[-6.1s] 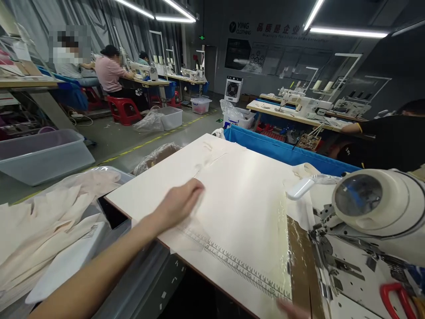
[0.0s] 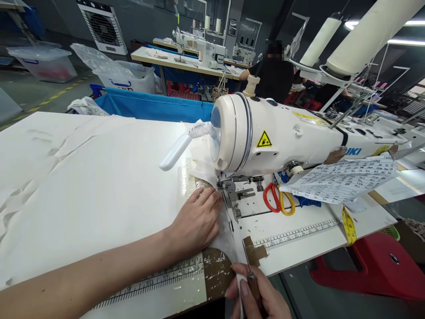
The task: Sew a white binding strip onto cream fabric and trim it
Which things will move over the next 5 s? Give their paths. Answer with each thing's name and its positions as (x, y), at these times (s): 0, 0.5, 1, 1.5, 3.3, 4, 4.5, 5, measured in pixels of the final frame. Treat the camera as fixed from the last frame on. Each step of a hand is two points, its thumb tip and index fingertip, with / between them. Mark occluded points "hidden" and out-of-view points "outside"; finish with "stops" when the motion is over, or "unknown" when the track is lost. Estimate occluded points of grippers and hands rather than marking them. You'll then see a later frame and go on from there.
cream fabric piece: (224, 232) (229, 229) (216, 216) (224, 210) (228, 224) (231, 231) (232, 263) (226, 275)
wooden-handled awl: hidden hidden hidden (237, 220) hidden hidden hidden (253, 266)
left hand: (217, 217)/(223, 200) (215, 201)/(219, 196) (219, 191)/(217, 194) (218, 188)/(219, 193) (215, 206)/(224, 198) (212, 208)/(224, 198) (214, 203)/(223, 196) (212, 200)/(222, 195)

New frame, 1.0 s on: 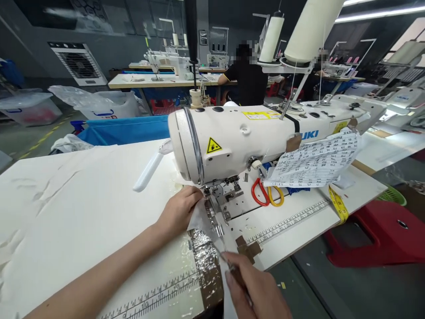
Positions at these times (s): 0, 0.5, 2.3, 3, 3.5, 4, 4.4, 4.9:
cream fabric piece: (205, 223) (210, 216) (218, 229) (222, 235) (226, 267) (219, 280) (215, 272) (211, 260)
wooden-handled awl: hidden (224, 223) hidden hidden hidden (244, 265) (237, 252) (229, 237)
white binding strip: hidden hidden hidden hidden hidden (225, 235) (220, 227) (217, 220)
left hand: (203, 198)/(203, 202) (202, 196)/(205, 200) (202, 214)/(212, 204) (200, 217)/(211, 204) (201, 211)/(210, 202) (198, 209)/(209, 201) (200, 211)/(210, 206) (200, 213)/(210, 207)

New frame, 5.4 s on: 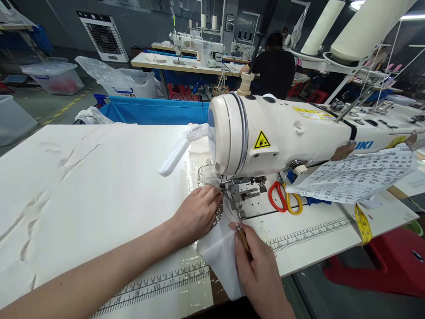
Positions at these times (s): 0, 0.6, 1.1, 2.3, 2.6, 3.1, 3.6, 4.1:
cream fabric piece: (221, 248) (216, 243) (220, 223) stops
wooden-handled awl: (242, 237) (231, 253) (238, 218) hidden hidden hidden hidden hidden
white binding strip: (242, 226) (253, 241) stops
left hand: (216, 206)/(224, 196) (221, 191)/(221, 196) (219, 191)/(221, 196) (220, 191)/(220, 195) (220, 192)/(219, 195) (221, 192)/(217, 196) (219, 193)/(220, 194) (223, 191)/(219, 194)
right hand: (239, 238)/(229, 227) (232, 257)/(220, 238) (243, 224)/(235, 212) (241, 225)/(234, 213) stops

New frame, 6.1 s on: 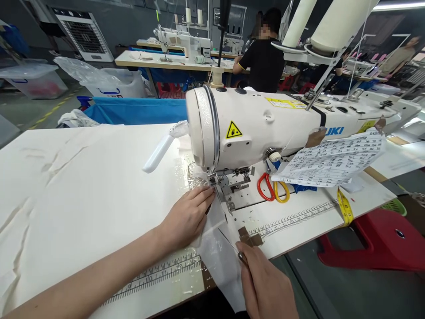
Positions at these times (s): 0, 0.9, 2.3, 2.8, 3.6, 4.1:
cream fabric piece: (219, 250) (220, 246) (213, 222) (184, 159) (182, 184) (181, 197)
wooden-handled awl: (241, 257) (231, 236) (242, 226) (249, 198) (247, 209) (247, 209)
left hand: (206, 209)/(217, 195) (211, 214)/(217, 194) (201, 197)/(207, 185) (168, 169)/(172, 179) unknown
right hand: (247, 263)/(234, 244) (239, 241)/(228, 228) (237, 227)/(232, 216) (253, 206)/(246, 194) (249, 171)/(253, 170) unknown

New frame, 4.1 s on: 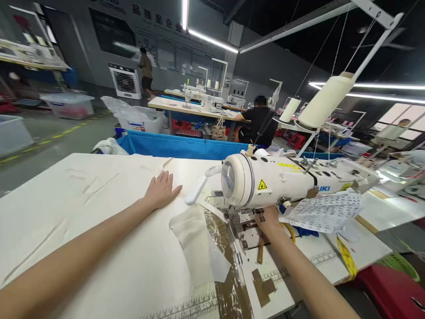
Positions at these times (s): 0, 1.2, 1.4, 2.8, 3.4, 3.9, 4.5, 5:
cream fabric piece: (193, 232) (174, 241) (174, 243) (180, 234) (148, 254) (151, 238) (145, 235) (146, 234)
small flat grey blade: hidden hidden hidden hidden outside (177, 275) (163, 252) (164, 251)
left hand: (180, 187)/(172, 176) (150, 238)/(146, 217) (151, 239)/(147, 219) (165, 212)/(167, 200) (153, 282)/(163, 259) (139, 298)/(165, 267) (143, 295)/(162, 264) (145, 294)/(162, 264)

